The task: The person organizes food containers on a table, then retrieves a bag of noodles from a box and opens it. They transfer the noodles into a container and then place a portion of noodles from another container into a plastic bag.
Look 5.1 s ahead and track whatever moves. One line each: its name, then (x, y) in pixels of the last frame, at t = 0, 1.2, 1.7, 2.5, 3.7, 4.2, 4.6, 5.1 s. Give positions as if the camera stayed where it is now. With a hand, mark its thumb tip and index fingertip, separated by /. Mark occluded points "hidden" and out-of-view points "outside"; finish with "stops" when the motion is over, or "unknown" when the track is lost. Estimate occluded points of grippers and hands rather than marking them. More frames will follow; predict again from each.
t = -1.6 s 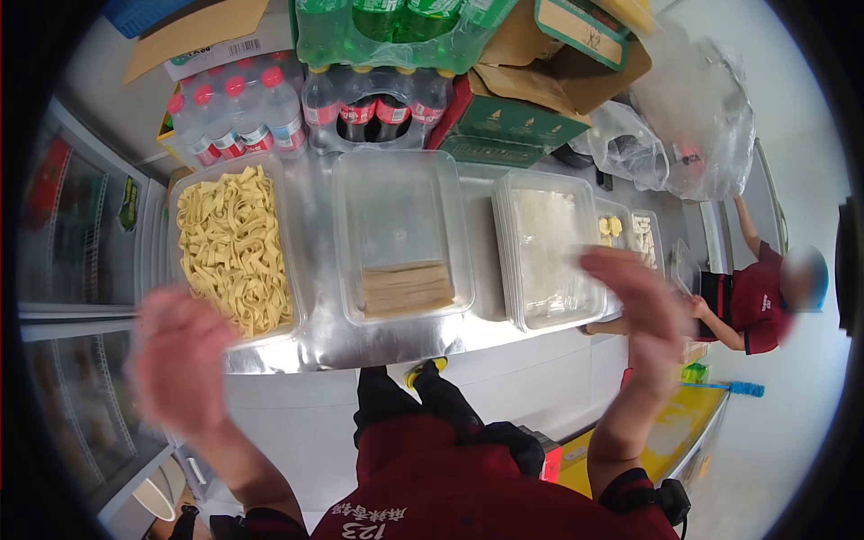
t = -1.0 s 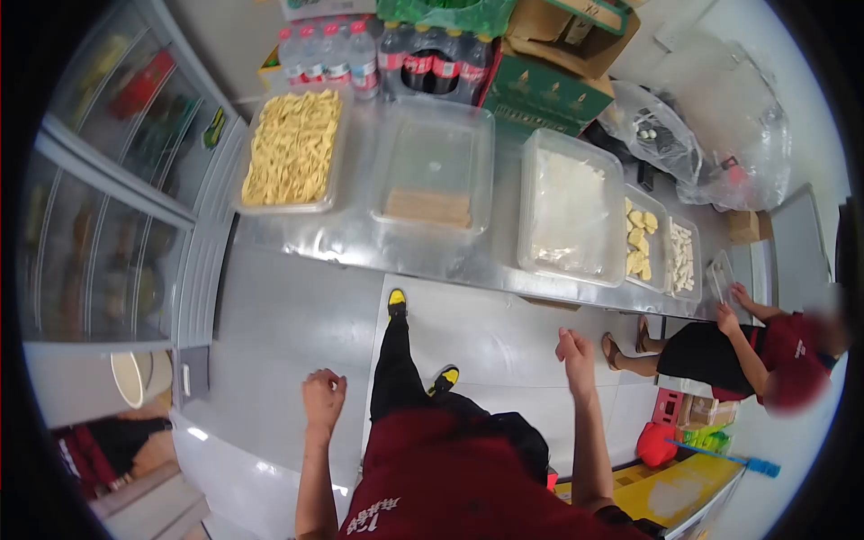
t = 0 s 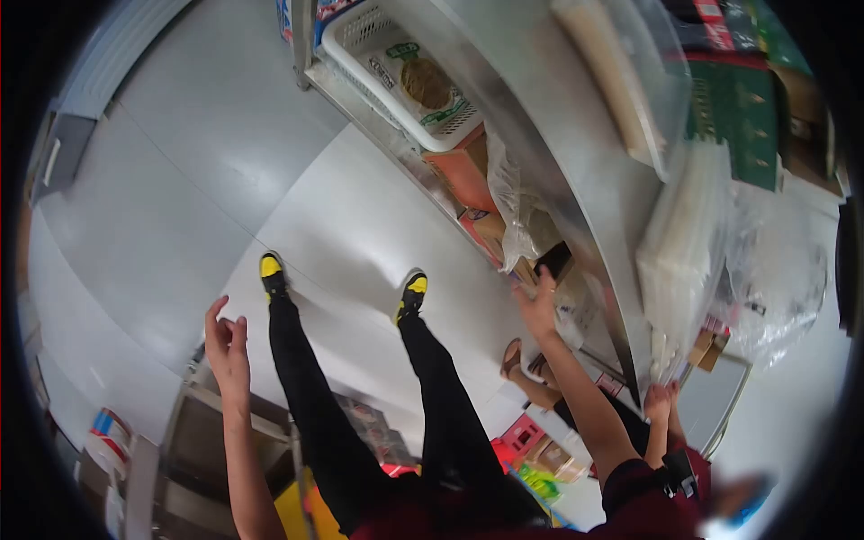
large clear printed bag of dried noodles: (510, 202) (495, 120) (467, 110) (446, 110) hidden (450, 96) (452, 88) (438, 69)
left hand: (242, 320)/(232, 301) (438, 275)/(431, 266) (441, 241)/(437, 234) (409, 170)/(391, 153) unknown
right hand: (519, 285)/(547, 266) (453, 93)/(443, 103) (476, 196)/(476, 186) (450, 154)/(438, 152) unknown

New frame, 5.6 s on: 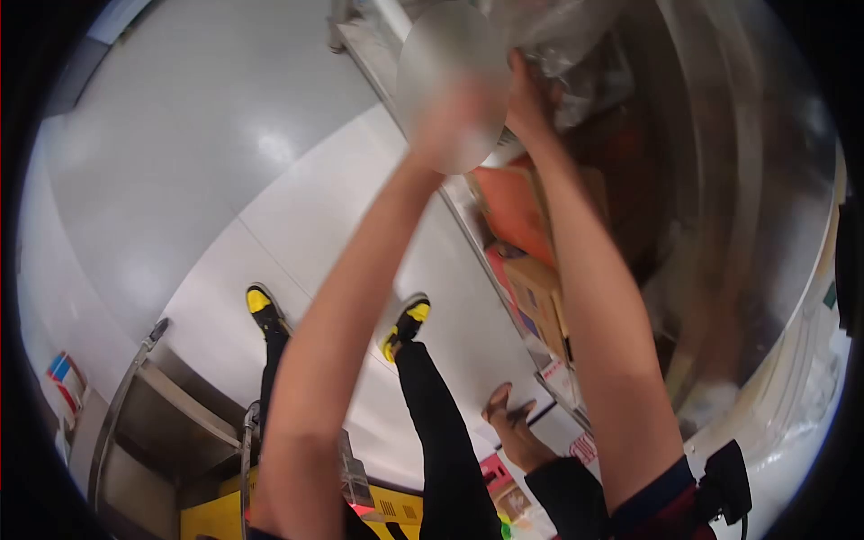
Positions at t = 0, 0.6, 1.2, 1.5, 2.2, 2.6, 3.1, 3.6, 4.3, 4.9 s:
large clear printed bag of dried noodles: (553, 54) (532, 67) stops
orange cardboard box: (520, 209) (556, 214) (566, 202) (560, 198) (565, 222) (544, 214) (542, 204) (487, 199) (495, 188) (504, 188)
left hand: (439, 96)/(454, 101) (472, 293)/(473, 281) (533, 241)/(537, 227) (560, 208)/(550, 196) (537, 171)/(557, 156) (535, 192)/(548, 161) (519, 192)/(519, 151) (506, 257)/(505, 220) (507, 239)/(501, 206) (502, 245)/(500, 219)
right hand: (485, 81)/(518, 48) (572, 259)/(588, 251) (537, 233)/(566, 213) (544, 224)/(590, 207) (602, 280)/(606, 279) (552, 191)/(572, 176) (547, 182)/(556, 162) (551, 161)/(567, 149) (560, 148)/(568, 145) (559, 175)/(566, 173)

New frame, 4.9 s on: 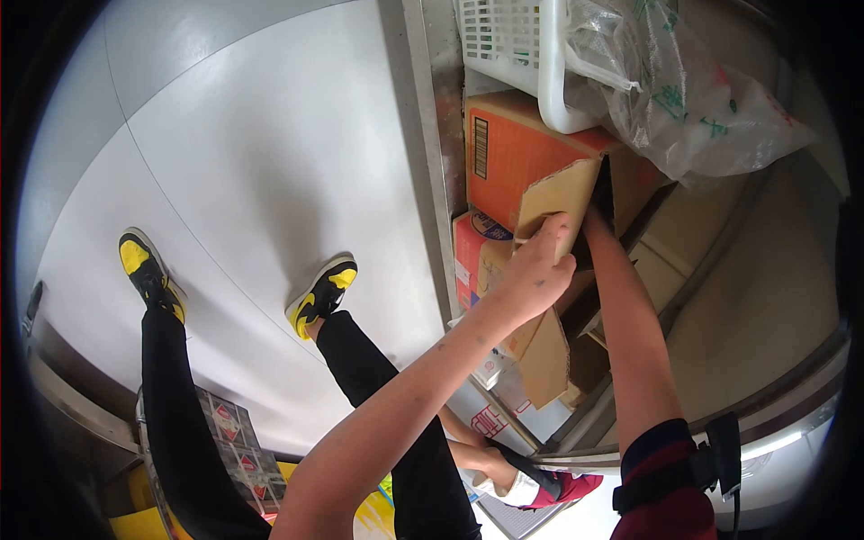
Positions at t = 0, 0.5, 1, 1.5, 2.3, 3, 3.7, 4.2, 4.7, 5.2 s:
orange cardboard box: (547, 173) (544, 176) (556, 192) (556, 192) (556, 192) (556, 192) (556, 192) (578, 211) (562, 196) (567, 200)
pair of orange cartoon noodle packets: hidden hidden hidden hidden hidden (661, 315) (316, 388) (263, 378) (267, 367) (260, 346)
left hand: (566, 258)/(561, 219) (555, 279)/(548, 242) (424, 397)/(432, 357) (272, 326)/(290, 313) (244, 309)/(260, 299) (283, 341)/(300, 327) (249, 329)/(291, 326) (229, 317)/(266, 303) (218, 307)/(253, 303) (206, 309)/(235, 295)
right hand: (580, 173)/(585, 172) (575, 159)/(579, 158) (570, 163)/(573, 163) (560, 170)/(562, 171) (560, 178)/(560, 178) (662, 395)/(664, 379) (403, 493)/(374, 494) (665, 305)/(675, 281) (588, 227)/(592, 217) (625, 179)/(668, 174)

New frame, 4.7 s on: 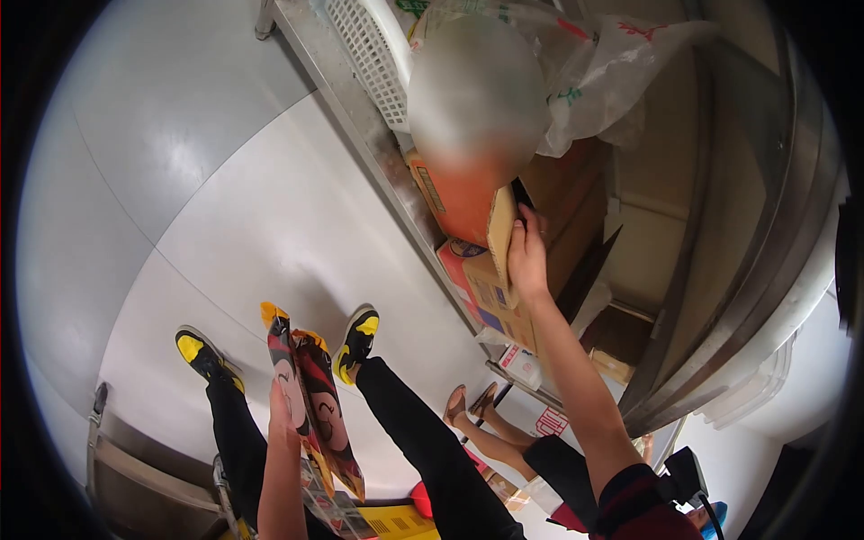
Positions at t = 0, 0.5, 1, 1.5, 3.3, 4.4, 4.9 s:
pair of orange cartoon noodle packets: (311, 398) (303, 385) (311, 384) (316, 377) hidden hidden hidden
right hand: (518, 224)/(523, 213) (536, 171)/(573, 148) (490, 156)/(495, 155) (493, 168)/(504, 162) unknown

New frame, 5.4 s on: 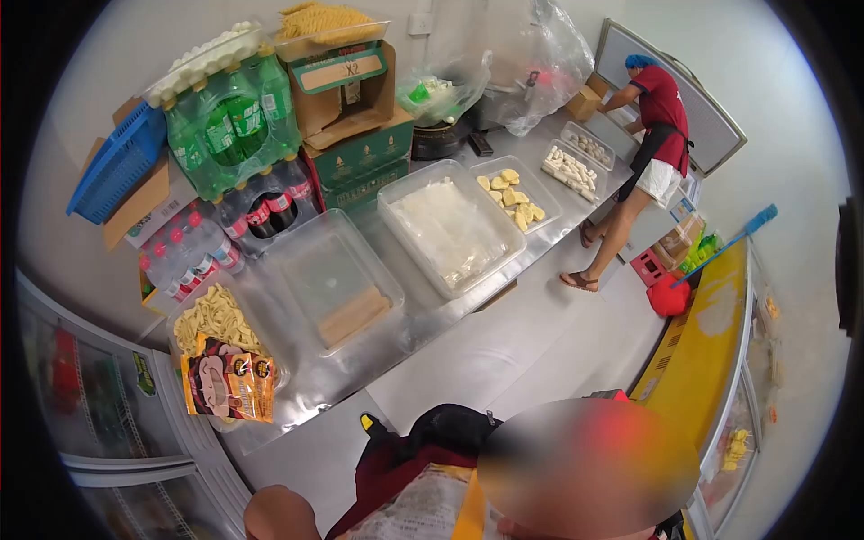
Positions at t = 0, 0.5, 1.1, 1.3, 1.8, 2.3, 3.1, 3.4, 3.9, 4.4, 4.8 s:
single orange cartoon noodle packet: (391, 432) (427, 498) (417, 501) (430, 514) outside (268, 392) (434, 289) (417, 290) (398, 257) (440, 217) (475, 196)

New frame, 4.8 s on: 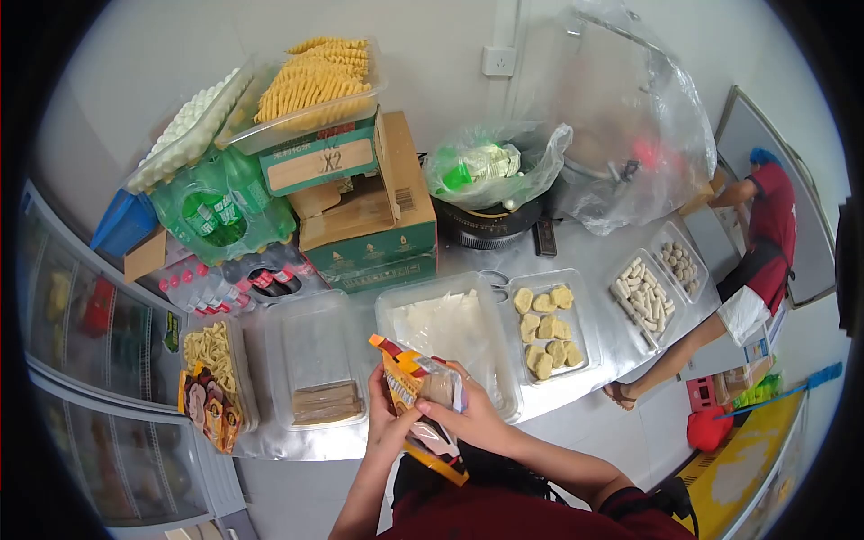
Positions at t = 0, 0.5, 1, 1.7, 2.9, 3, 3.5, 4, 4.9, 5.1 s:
single orange cartoon noodle packet: (421, 402) (394, 439) (332, 434) (296, 489) (320, 472) (304, 457) (253, 417) (365, 377) (512, 153) (522, 138)
clear inner pack of brown noodles: hidden hidden hidden hidden (349, 451) (341, 438) (448, 435) (349, 455) (379, 452) (388, 453)
left hand: (418, 400)/(388, 362) (370, 413)/(368, 398) (311, 426)/(292, 411) (267, 442)/(291, 447) (292, 484)/(304, 473) (287, 484)/(300, 477) (242, 465)/(248, 456) (300, 465)/(324, 436) (377, 480)/(363, 456) (382, 480)/(370, 458)
right hand: (421, 411)/(430, 362) (493, 147)/(497, 141) (346, 403)/(339, 368) (300, 471)/(298, 455) (354, 455)/(354, 448) (347, 443)/(344, 434) (481, 425)/(464, 403) (398, 433)/(384, 416) (534, 153)/(533, 152) (535, 171)/(533, 169)

